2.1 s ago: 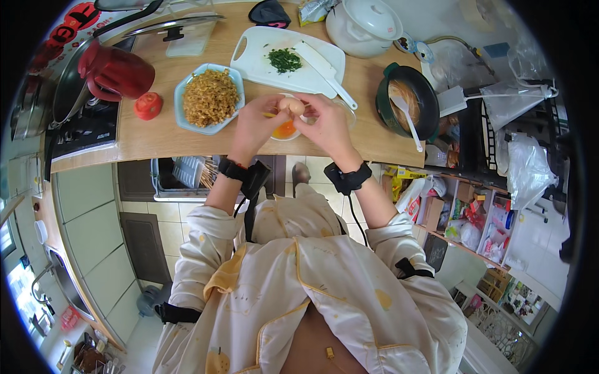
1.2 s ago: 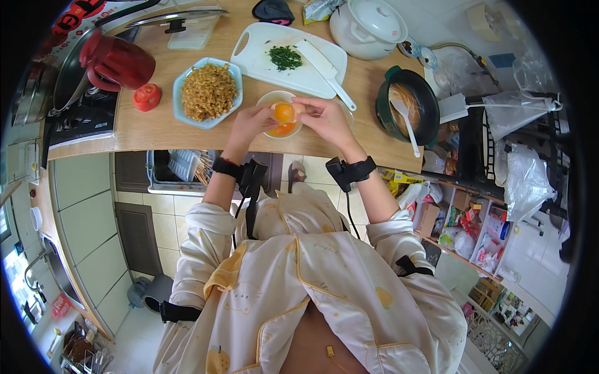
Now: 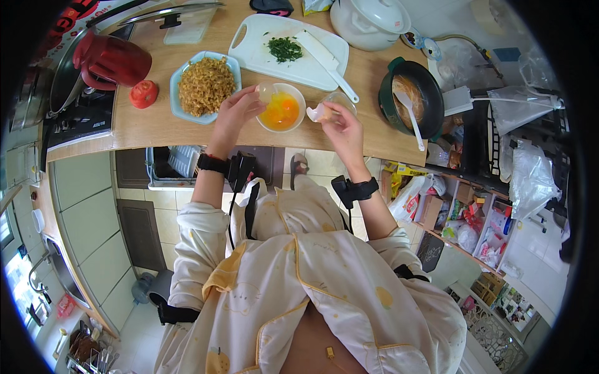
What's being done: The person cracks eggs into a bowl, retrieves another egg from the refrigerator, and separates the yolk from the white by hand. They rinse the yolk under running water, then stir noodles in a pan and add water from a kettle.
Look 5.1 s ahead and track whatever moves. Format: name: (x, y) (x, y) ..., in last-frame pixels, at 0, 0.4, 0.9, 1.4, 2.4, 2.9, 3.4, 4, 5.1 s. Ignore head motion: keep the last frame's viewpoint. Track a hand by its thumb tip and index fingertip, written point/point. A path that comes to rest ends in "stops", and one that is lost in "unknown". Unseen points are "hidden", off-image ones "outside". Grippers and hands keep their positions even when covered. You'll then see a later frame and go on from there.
brown egg: (263, 93) (264, 93) (268, 93) (277, 90) (273, 86) (196, 140) hidden hidden hidden
left hand: (254, 92)/(259, 90) (256, 92)/(260, 86) (258, 93)/(262, 87) (275, 103)/(274, 80) (271, 96)/(269, 81) (184, 151)/(188, 138) (178, 184)/(172, 174) (295, 194)/(304, 186) (456, 290)/(455, 288)
right hand: (323, 122)/(325, 103) (318, 120)/(318, 100) (308, 116)/(305, 100) (314, 115)/(310, 98) (310, 114)/(311, 97) (211, 151)/(206, 129) (248, 189)/(243, 169) (359, 294)/(361, 290) (377, 302)/(373, 303)

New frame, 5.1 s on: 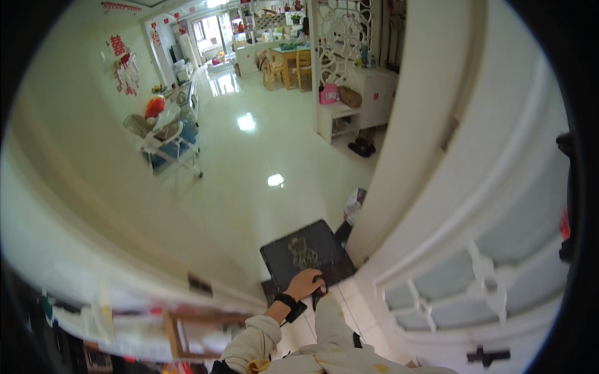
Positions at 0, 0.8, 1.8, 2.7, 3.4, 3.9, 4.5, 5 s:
fridge door with Minnie Mouse sticker: hidden hidden (358, 29) (358, 29) (361, 27) (360, 30) (367, 34) (345, 20)
left hand: (321, 280)/(318, 273) (237, 159)/(236, 162) (269, 73)/(269, 76) (302, 51)/(303, 53) (312, 39)/(315, 42) (308, 47)/(309, 48) (355, 42)/(356, 43) (354, 45)/(356, 44)
right hand: (395, 361)/(398, 362) (339, 178)/(342, 181) (315, 62)/(314, 63) (346, 49)/(347, 49) (356, 49)/(359, 51) (347, 52)/(350, 54) (345, 49)/(350, 51) (340, 29)/(342, 28)

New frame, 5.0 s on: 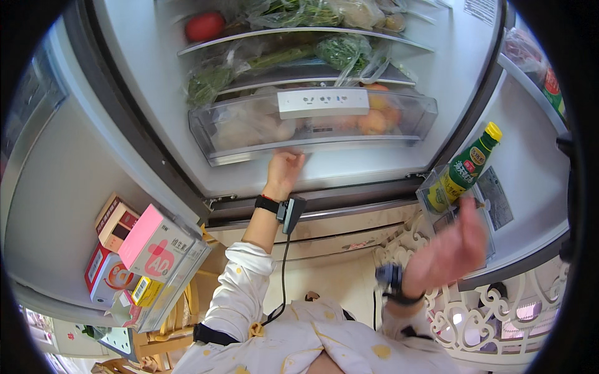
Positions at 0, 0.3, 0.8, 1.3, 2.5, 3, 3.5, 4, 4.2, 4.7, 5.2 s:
brown egg: hidden hidden hidden hidden hidden hidden (479, 373) (394, 267) (395, 267) outside hidden
fridge door with Mickey Mouse sticker: (75, 201) (75, 201) (75, 201) (75, 201) (75, 201) (73, 140) (108, 113) (189, 38) (192, 55) (192, 55) hidden
fridge door with Minnie Mouse sticker: (519, 159) (519, 159) (519, 159) (519, 159) (519, 159) (536, 226) (522, 189) (460, 96) (443, 99) (443, 99) hidden
clear plastic fridge drawer: (314, 122) (300, 136) (287, 136) (291, 138) (320, 116) (320, 116) (320, 116) hidden hidden hidden hidden
left hand: (293, 157)/(290, 147) (298, 177)/(294, 164) (301, 178)/(300, 167) (297, 169)/(298, 168) (176, 313)/(183, 310) (107, 287)/(114, 278) (214, 361)/(176, 326) (293, 280)/(289, 258) (324, 290)/(325, 269) outside unknown
right hand: (443, 245)/(461, 223) (267, 61)/(264, 61) (273, 134)/(278, 130) (278, 115)/(283, 111) unknown

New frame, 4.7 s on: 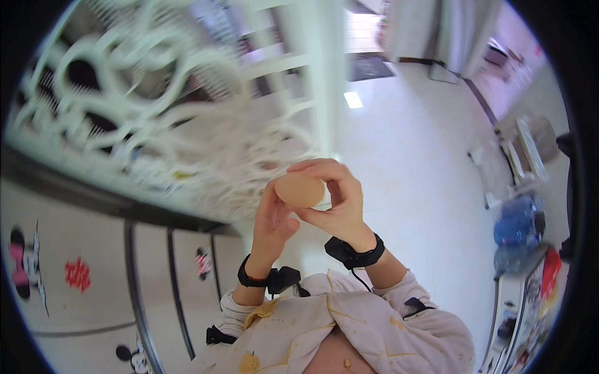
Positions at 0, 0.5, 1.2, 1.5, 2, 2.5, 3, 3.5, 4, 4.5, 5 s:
brown egg: (299, 190) (448, 79) (408, 12) outside outside outside outside outside outside outside outside
left hand: (295, 213)/(289, 180) (451, 87)/(442, 75) (409, 11)/(407, 13) outside outside outside outside outside outside outside outside
right hand: (294, 207)/(303, 171) (454, 86)/(455, 74) (414, 14)/(411, 8) outside outside outside outside outside outside outside outside

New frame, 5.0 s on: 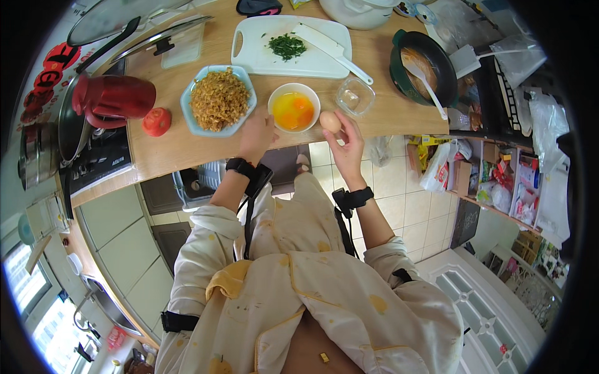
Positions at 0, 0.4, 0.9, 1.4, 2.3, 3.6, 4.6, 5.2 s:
brown egg: (329, 122) (328, 117) (318, 115) (304, 99) (300, 104) (289, 97) (283, 92) (288, 97)
orange egg yolk: hidden hidden hidden hidden (299, 104) (290, 96) (283, 93) (295, 99)
left hand: (275, 119)/(269, 114) (277, 123)/(269, 110) (275, 122)/(268, 107) (303, 112)/(302, 87) (288, 103)/(292, 100) (278, 93)/(288, 97) (270, 88)/(280, 94) (286, 103)/(285, 90)
right hand: (325, 131)/(335, 112) (323, 125)/(335, 109) (317, 123)/(324, 105) (310, 105)/(314, 89) (310, 111)/(309, 92) (341, 122)/(353, 99) (235, 189)/(230, 179) (315, 99)/(300, 96)

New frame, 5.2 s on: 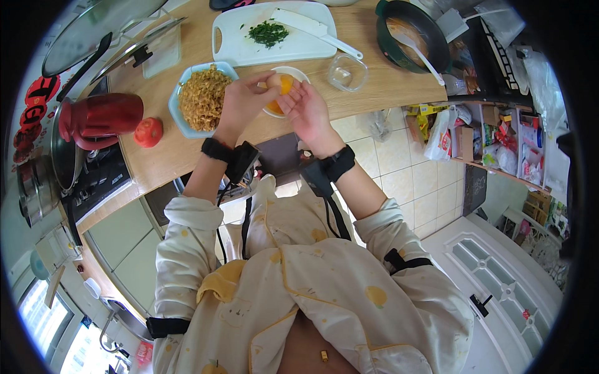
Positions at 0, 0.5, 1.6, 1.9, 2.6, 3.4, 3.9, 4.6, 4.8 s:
brown egg: (277, 83) (283, 79) (279, 79) (278, 79) (210, 136) hidden hidden hidden hidden
orange egg yolk: (285, 84) (292, 94) (288, 98) (282, 104) (286, 101) (290, 93) (290, 98) stops
left hand: (276, 89)/(273, 77) (286, 89)/(283, 69) (280, 90)/(279, 68) (278, 90)/(277, 67) (215, 147)/(205, 132) (253, 109)/(264, 104) (260, 90)/(286, 86) (272, 88)/(289, 82) (280, 87)/(290, 89)
right hand: (305, 81)/(289, 80) (295, 80)/(285, 77) (288, 81)/(280, 82) (278, 89)/(274, 83) (281, 89)/(273, 83) (287, 81)/(276, 81) (286, 82)/(275, 84) (289, 80)/(281, 76) (299, 74)/(290, 68)

